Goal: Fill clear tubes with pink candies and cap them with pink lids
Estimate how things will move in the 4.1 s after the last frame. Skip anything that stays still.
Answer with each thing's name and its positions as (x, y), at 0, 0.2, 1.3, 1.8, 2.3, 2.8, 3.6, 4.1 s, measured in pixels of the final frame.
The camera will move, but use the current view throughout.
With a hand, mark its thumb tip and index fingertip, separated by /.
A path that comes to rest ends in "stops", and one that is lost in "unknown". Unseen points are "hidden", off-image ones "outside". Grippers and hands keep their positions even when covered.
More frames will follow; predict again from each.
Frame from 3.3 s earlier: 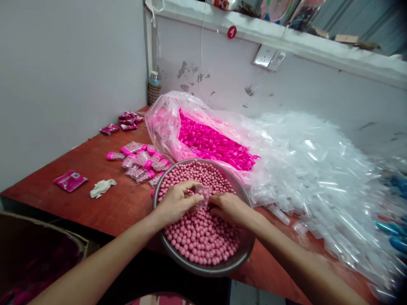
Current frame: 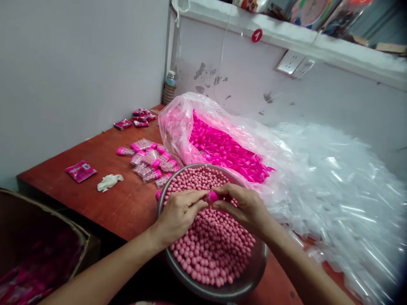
clear plastic tube: (205, 199) (207, 207) (207, 209) hidden hidden hidden hidden hidden
clear plastic tube: hidden hidden hidden hidden hidden outside (286, 299) (269, 259)
left hand: (207, 201)/(216, 199) (208, 210)/(221, 204) (206, 203)/(215, 195) unknown
right hand: (215, 205)/(214, 198) (217, 214)/(216, 212) (217, 198)/(207, 201) (271, 205)/(249, 199) (299, 241)/(297, 235) outside (304, 292)/(296, 292) (292, 254)/(286, 240)

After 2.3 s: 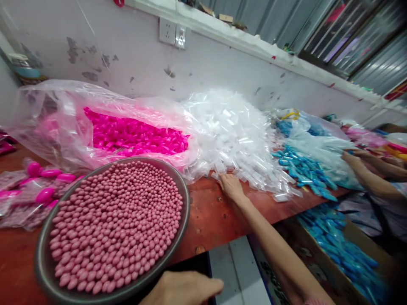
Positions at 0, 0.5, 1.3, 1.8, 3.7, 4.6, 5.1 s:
clear plastic tube: hidden (214, 239) (209, 230) (198, 209) (218, 265) (146, 214) (122, 197)
clear plastic tube: hidden hidden hidden (213, 186) (214, 243) (143, 203) (117, 189)
left hand: (199, 300)/(207, 281) (215, 218)/(223, 226) (225, 233)/(216, 217) (212, 207)/(204, 205) (145, 237)/(172, 192) (56, 231)/(69, 205) (90, 209)/(90, 184)
right hand: (219, 180)/(218, 177) (216, 244)/(209, 251) (224, 213)/(222, 216) (215, 193)/(211, 186) (201, 240)/(194, 199) (132, 211)/(116, 197) (115, 213)/(123, 180)

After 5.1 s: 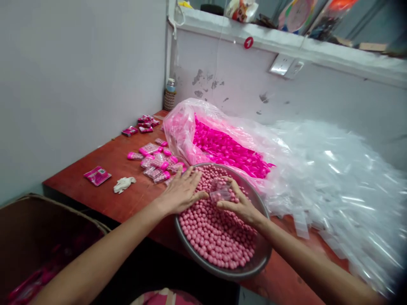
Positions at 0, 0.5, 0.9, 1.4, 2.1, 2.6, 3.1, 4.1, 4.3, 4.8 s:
clear plastic tube: (220, 193) (217, 202) (216, 197) (221, 193) (219, 186) (221, 192) (223, 198) (219, 190) (215, 189) (210, 180)
clear plastic tube: (221, 186) (215, 195) (214, 190) (221, 186) (226, 181) (219, 190) hidden hidden hidden hidden
left hand: (207, 191)/(202, 172) (164, 188)/(170, 185) (168, 182)/(172, 177) (216, 199)/(220, 194) (221, 191)/(216, 187) (206, 187)/(210, 182) (223, 203)/(229, 197) (222, 195)/(226, 192) (216, 186)/(218, 184) (209, 179)/(212, 174)
right hand: (217, 203)/(221, 180) (213, 210)/(215, 186) (213, 206)/(218, 183) (222, 199)/(220, 179) (228, 187)/(224, 180) (218, 217)/(216, 221) (229, 208)/(228, 197) (237, 183)/(233, 183) (226, 153)/(225, 155) (216, 151)/(217, 148)

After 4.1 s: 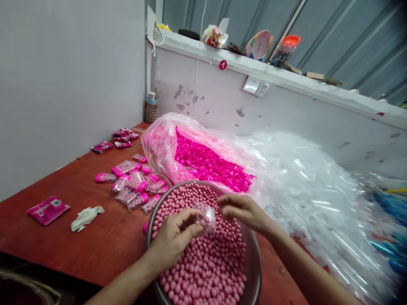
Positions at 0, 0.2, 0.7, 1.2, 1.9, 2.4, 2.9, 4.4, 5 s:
clear plastic tube: (200, 219) (196, 218) (190, 207) (192, 213) (199, 232) (194, 231) (194, 231) hidden hidden
pink lid: hidden hidden hidden (209, 185) (204, 228) (198, 225) (198, 224) hidden hidden
clear plastic tube: hidden hidden hidden hidden hidden hidden hidden (208, 219) (203, 209)
left hand: (203, 226)/(207, 220) (196, 216)/(199, 210) (188, 207)/(192, 199) (194, 218)/(198, 206) (194, 238)/(202, 242) (199, 234)/(196, 250) (200, 236)/(200, 246) (160, 177)/(157, 164) (192, 210)/(196, 202)
right hand: (220, 206)/(215, 204) (208, 169)/(207, 171) (198, 165)/(199, 162) (210, 188)/(205, 183) (211, 243)/(202, 230) (209, 239)/(197, 224) (205, 239)/(190, 216) (213, 219)/(212, 203) (198, 214)/(202, 208)

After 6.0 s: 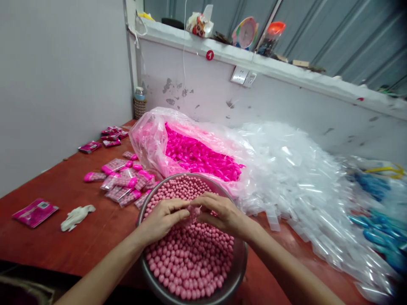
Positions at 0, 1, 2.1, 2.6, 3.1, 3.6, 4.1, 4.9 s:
clear plastic tube: (193, 213) (185, 198) (181, 197) (179, 193) (177, 194) (177, 191) (177, 207) (178, 205)
pink lid: hidden hidden hidden hidden hidden (186, 175) (181, 205) (185, 201)
left hand: (191, 213)/(202, 207) (185, 201)/(188, 196) (180, 199)/(184, 193) (179, 196)/(183, 191) (177, 195)/(180, 188) (175, 194)/(180, 186) (178, 207)/(187, 199) (178, 202)/(184, 194)
right hand: (199, 218)/(192, 207) (199, 149)/(200, 150) (185, 155)/(183, 151) (188, 156)/(186, 151) unknown

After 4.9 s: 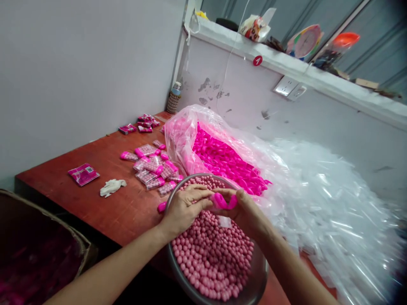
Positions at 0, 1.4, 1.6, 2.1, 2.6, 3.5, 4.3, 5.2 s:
clear plastic tube: (225, 220) (226, 217) (225, 218) (208, 203) (225, 208) (218, 197) (212, 188) (212, 207)
left hand: (212, 200)/(218, 194) (208, 202)/(212, 195) (205, 196)/(208, 190) (202, 197)/(205, 185) (219, 209)/(227, 199) (211, 202)/(216, 195) (208, 194)/(211, 186) (209, 209)/(215, 210)
right hand: (234, 191)/(215, 191) (230, 212)/(227, 205) (222, 195)/(217, 193) (210, 205)/(209, 197) (227, 213)/(220, 199) (226, 179)/(224, 182) (221, 157)/(219, 155) (221, 213)/(219, 213)

